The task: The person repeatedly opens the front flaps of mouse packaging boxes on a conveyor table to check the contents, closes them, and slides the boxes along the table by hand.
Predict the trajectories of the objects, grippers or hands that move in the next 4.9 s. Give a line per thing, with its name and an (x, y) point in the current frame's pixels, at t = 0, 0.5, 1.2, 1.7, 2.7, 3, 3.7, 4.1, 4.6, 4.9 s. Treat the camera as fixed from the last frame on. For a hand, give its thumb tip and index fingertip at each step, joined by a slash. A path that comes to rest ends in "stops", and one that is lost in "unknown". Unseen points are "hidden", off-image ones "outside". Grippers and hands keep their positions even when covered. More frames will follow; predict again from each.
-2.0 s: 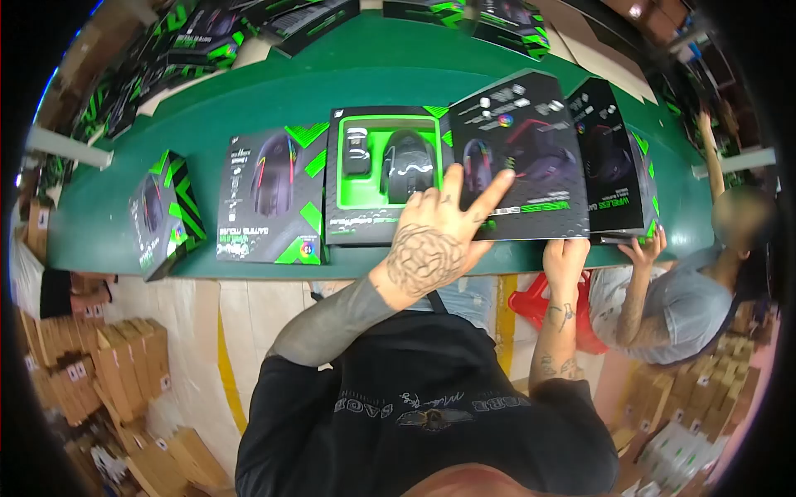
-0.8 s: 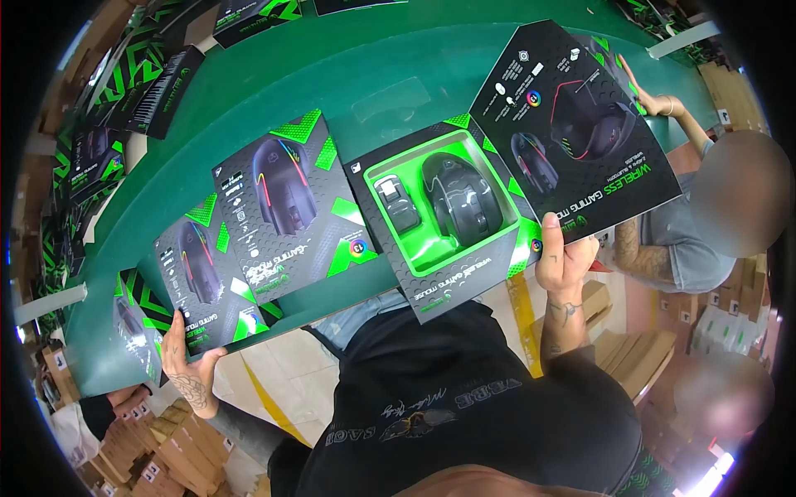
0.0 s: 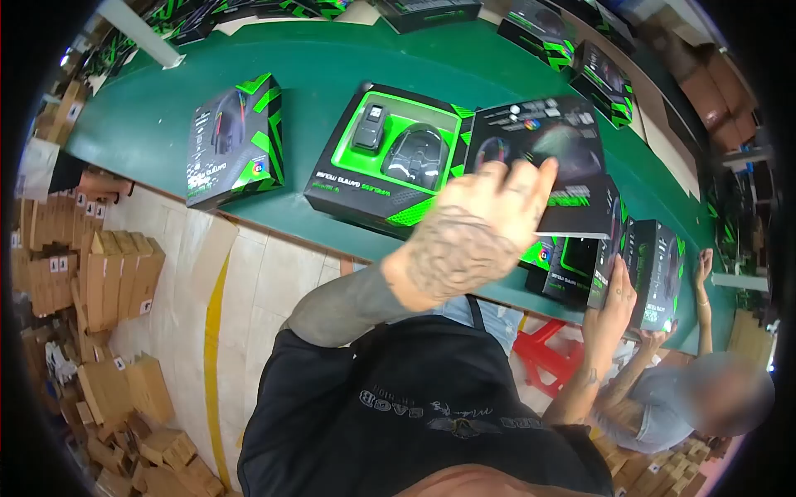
black and green mouse box: (392, 158) (340, 140) outside (504, 18) stops
black and green mouse box: (535, 252) (492, 173) outside (601, 61) stops
black and green mouse box: (582, 258) (549, 223) (697, 80) (644, 127) stops
black and green mouse box: hidden (646, 271) (646, 271) (640, 266) (510, 223) (501, 212) (472, 195) (489, 197) (494, 190) (509, 187)
black and green mouse box: hidden hidden hidden hidden (623, 307) (608, 298) (577, 254) (588, 255) (602, 256) (605, 250)
left hand: (512, 224)/(540, 160) (337, 138)/(315, 103) outside (533, 85)/(524, 62) (513, 324)/(489, 192) (490, 296)/(491, 189) (467, 287)/(459, 172) (477, 286)/(487, 173) (579, 310)/(612, 253) (627, 281)/(647, 217)
right hand: (601, 288)/(621, 256) (595, 258)/(607, 246) (760, 229)/(771, 219) (677, 297)/(675, 279) (649, 316)/(649, 314) (638, 326)/(648, 300) (611, 302)/(647, 253) (611, 327)/(636, 285) (647, 297)/(643, 291) (652, 290)/(656, 277)

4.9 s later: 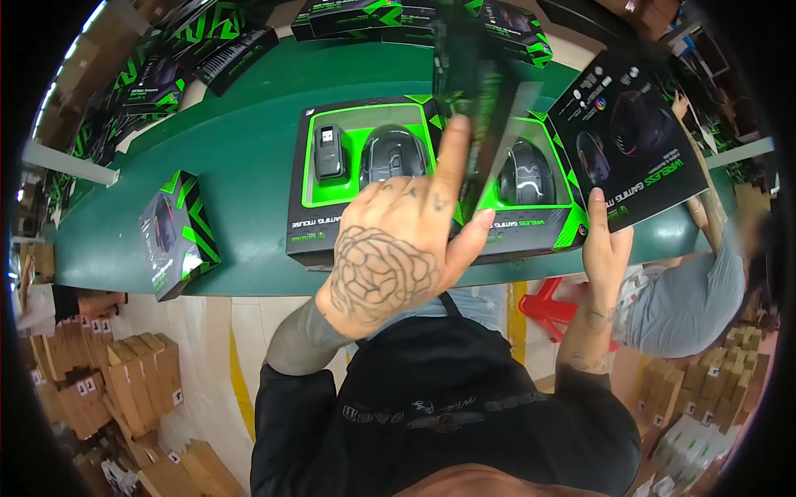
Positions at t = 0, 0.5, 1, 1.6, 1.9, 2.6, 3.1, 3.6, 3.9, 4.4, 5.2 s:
black and green mouse box: (367, 174) (345, 141) outside stops
black and green mouse box: (522, 180) (488, 149) (449, 24) (449, 24) (449, 24) (449, 24) (449, 24) (457, 18) (421, 31) outside outside
black and green mouse box: (572, 214) (572, 214) (572, 214) (366, 177) (367, 177) (358, 192) (351, 177) (548, 41) stops
black and green mouse box: (497, 184) (497, 184) (497, 184) (482, 182) (481, 179) (489, 186) (471, 173) (593, 73) stops
left hand: (482, 218)/(456, 133) (316, 180)/(286, 120) (337, 145)/(318, 71) (384, 253)/(311, 214) (433, 249)/(401, 201) (456, 228)/(411, 168) (356, 175)/(314, 122) outside (435, 46)/(391, 39) outside (410, 106)/(400, 86)
right hand: (581, 203)/(585, 185) (520, 229)/(545, 166) (537, 173)/(543, 111) (500, 246)/(518, 191) (557, 211)/(546, 206) (576, 190)/(568, 185) (535, 205)/(557, 147) (660, 102)/(667, 105) (595, 119)/(597, 114) (595, 123)/(595, 119) (509, 132)/(514, 107)

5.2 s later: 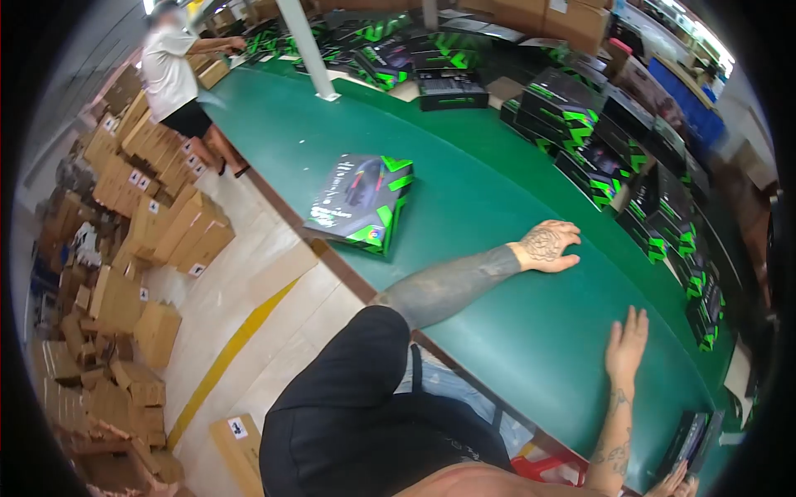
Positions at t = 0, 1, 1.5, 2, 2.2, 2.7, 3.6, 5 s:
left hand: (575, 264)/(578, 243) (584, 277)/(590, 255) (589, 280)/(594, 259) (625, 274)/(631, 269) (676, 401)/(689, 398) (675, 455)/(685, 449) (684, 472)/(703, 453) unknown
right hand: (618, 326)/(634, 310) (582, 321)/(592, 299) (586, 323)/(596, 303) (594, 325)/(603, 305) (599, 323)/(605, 308) (601, 325)/(607, 310) (609, 332)/(615, 317) (612, 350)/(621, 331)

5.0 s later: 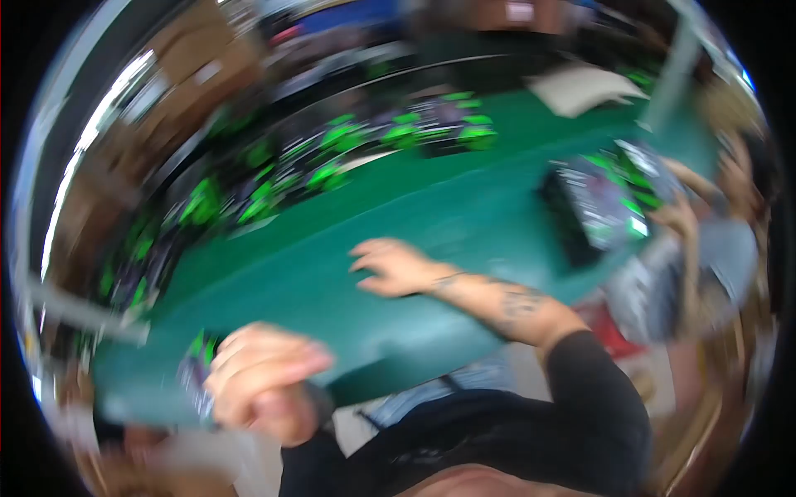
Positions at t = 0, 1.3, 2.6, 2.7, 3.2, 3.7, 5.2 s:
black and green mouse box: (595, 199) (591, 199) (402, 326) (402, 326) (364, 309) (365, 311) (326, 165)
black and green mouse box: hidden hidden (567, 161) (567, 161) (464, 258) (441, 267) (478, 259)
left hand: (272, 399)/(304, 362) outside outside (265, 488)/(272, 467) (319, 336)/(328, 314) (379, 378)/(311, 326) (326, 367)/(273, 351)
right hand: (367, 287)/(359, 269) (630, 205)/(620, 204) (588, 156)/(599, 142) (587, 163)/(582, 164) (509, 272)/(504, 238) (499, 321)/(491, 274) (533, 326)/(521, 257)

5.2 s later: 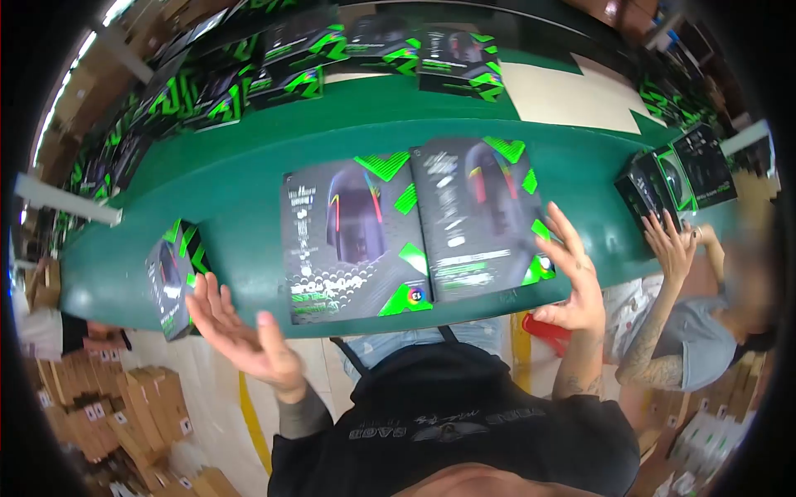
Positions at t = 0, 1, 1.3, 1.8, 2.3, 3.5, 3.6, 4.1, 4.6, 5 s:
black and green mouse box: (354, 236) (354, 236) (354, 236) (354, 236) (354, 236) (354, 236) (354, 236) (308, 41) hidden hidden
black and green mouse box: (479, 217) (473, 38) stops
black and green mouse box: hidden (355, 230) (347, 233) (344, 227) (356, 234) (335, 30) (363, 23) (363, 23) (367, 55) (345, 37)
black and green mouse box: hidden (471, 227) (472, 229) (466, 231) (486, 224) (475, 25) (470, 13) stops
left hand: (270, 305)/(210, 272) (366, 319)/(321, 237) (352, 303)/(284, 240) (428, 288)/(405, 266) (448, 269)/(413, 215) (269, 37)/(260, 25) (270, 16)/(237, 26) (301, 75)/(284, 82) (371, 119)/(356, 115) (336, 63)/(340, 72)
right hand: (529, 319)/(540, 234) (495, 304)/(520, 226) (498, 294)/(548, 217) (549, 248)/(542, 233) (569, 222)/(561, 203) (514, 86)/(542, 37) (515, 72)/(546, 38) (479, 165)/(477, 148) (479, 171)/(476, 160) (479, 171)/(476, 160)

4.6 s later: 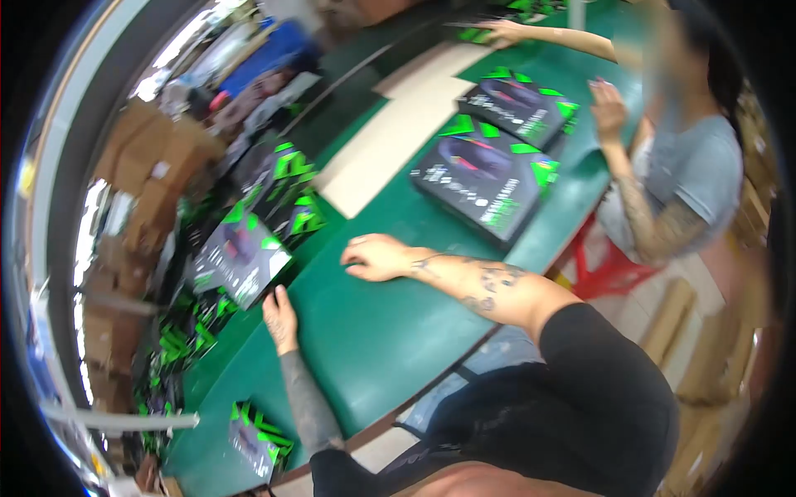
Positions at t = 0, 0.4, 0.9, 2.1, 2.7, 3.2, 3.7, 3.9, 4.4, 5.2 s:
black and green mouse box: (243, 255) (224, 254) (225, 272) (225, 288) (216, 265) (202, 263) stops
black and green mouse box: (485, 174) (485, 174) (485, 174) (485, 174) (485, 174) (485, 174) (485, 174) (485, 174) (473, 190) (315, 342)
black and green mouse box: (466, 221) (466, 221) (466, 221) (466, 221) (466, 221) (466, 221) (466, 221) (466, 221) (469, 239) (373, 377)
black and green mouse box: (520, 106) (520, 106) (520, 106) (520, 106) (520, 106) (520, 106) (520, 106) (520, 106) (511, 116) (352, 295)
black and green mouse box: hidden hidden hidden hidden (547, 75) (547, 75) (547, 75) (547, 75) (551, 70) (460, 212)
left hand: (280, 287)/(275, 287) (233, 274)/(244, 270) (215, 297)/(221, 306) (302, 282)/(292, 276) (217, 294)/(215, 297) (267, 272)/(242, 275) (326, 313)/(308, 299) (330, 326)/(314, 309) (329, 326)/(313, 312) (312, 408)/(286, 379)
right hand: (353, 273)/(349, 264) (352, 274)/(348, 265) (353, 272)/(351, 265) (353, 272)/(350, 264) (351, 270)/(350, 264) (354, 288)/(345, 274) (535, 174)/(538, 161) (595, 105)/(604, 97) (576, 76)/(570, 64) (512, 192)/(516, 194)

